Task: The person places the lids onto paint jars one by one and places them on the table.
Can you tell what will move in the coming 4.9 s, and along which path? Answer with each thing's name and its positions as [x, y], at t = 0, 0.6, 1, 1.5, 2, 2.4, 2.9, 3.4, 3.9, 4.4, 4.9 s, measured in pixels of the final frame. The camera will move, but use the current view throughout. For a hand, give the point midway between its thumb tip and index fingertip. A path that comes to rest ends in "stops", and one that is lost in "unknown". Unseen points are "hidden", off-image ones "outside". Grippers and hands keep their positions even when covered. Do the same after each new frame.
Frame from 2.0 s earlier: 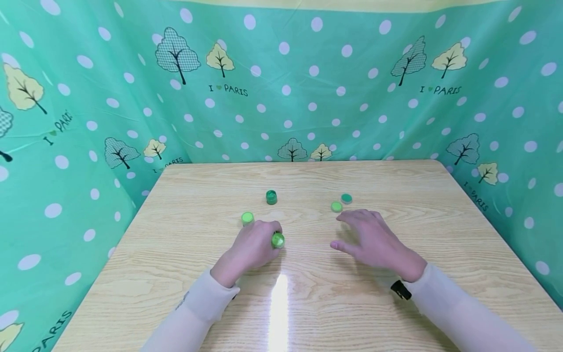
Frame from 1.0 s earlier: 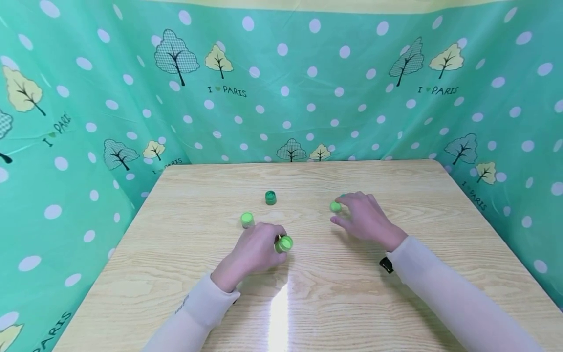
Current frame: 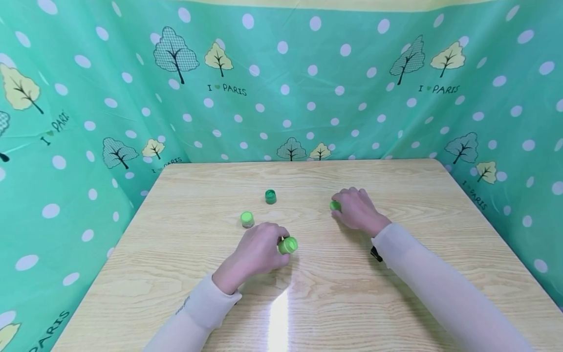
light green paint jar: [289, 246] [289, 245] [289, 244] [289, 243] [290, 243] [291, 242] [293, 242] [296, 242] stops
light green lid: [335, 205] [334, 205] [334, 206] [334, 208] [333, 215] [331, 220] [327, 226] [323, 231] [319, 234] [317, 236] [312, 238]
right hand: [330, 207] [331, 211] [328, 208] [328, 211] [327, 218] [325, 223] [319, 229] [315, 234] [312, 237] [309, 239] [307, 243]

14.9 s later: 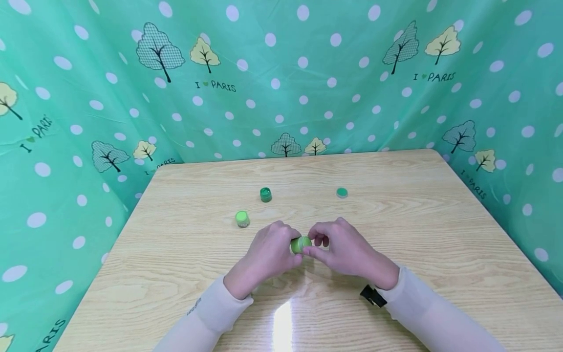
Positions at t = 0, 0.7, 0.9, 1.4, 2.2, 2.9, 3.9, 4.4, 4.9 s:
light green paint jar: [296, 246] [296, 246] [297, 246] [297, 246] [298, 247] [297, 247] [295, 243] [294, 240] [287, 237]
light green lid: [305, 242] [305, 242] [306, 244] [307, 244] [307, 244] [306, 244] [303, 240] [300, 237] [291, 235]
left hand: [290, 257] [291, 257] [292, 256] [292, 257] [293, 257] [294, 257] [294, 252] [294, 244] [286, 241]
right hand: [304, 251] [305, 250] [303, 246] [302, 250] [303, 252] [304, 253] [304, 241] [307, 238] [313, 233]

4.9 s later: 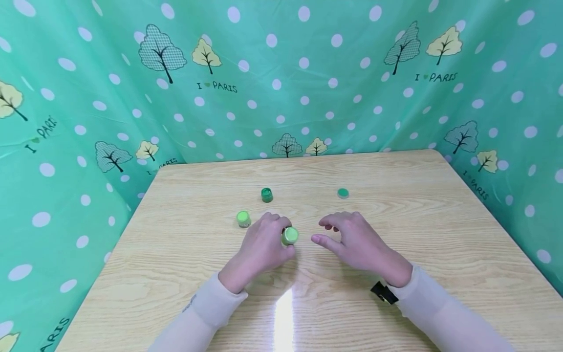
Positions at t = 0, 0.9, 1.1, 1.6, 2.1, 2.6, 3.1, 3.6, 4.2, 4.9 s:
light green paint jar: [288, 238] [267, 231] [264, 230] stops
light green lid: [291, 235] [268, 229] [265, 227] [265, 229] [266, 230] [262, 229] stops
left hand: [286, 241] [265, 234] [259, 234] [258, 235] [260, 234] [263, 225] [268, 205] [267, 194] [265, 193] [262, 200]
right hand: [313, 234] [325, 236] [328, 237] [332, 235] [333, 235] [334, 234] stops

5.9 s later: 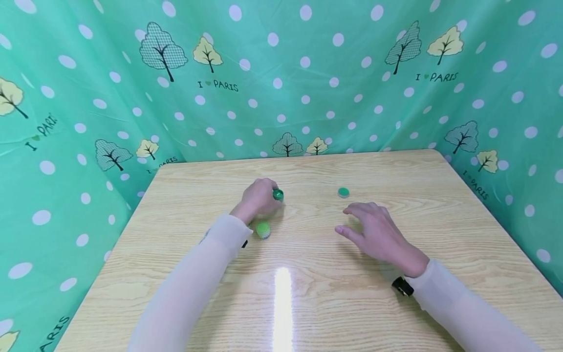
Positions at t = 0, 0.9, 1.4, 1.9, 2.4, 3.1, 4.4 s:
dark green paint jar: [278, 195] [288, 208] [296, 218] [298, 225] [299, 231] [302, 236] [302, 238]
left hand: [275, 200] [286, 213] [292, 223] [294, 232] [292, 239] [293, 245] [292, 247]
right hand: [339, 222] [337, 210] [337, 204] [338, 199] [338, 197] stops

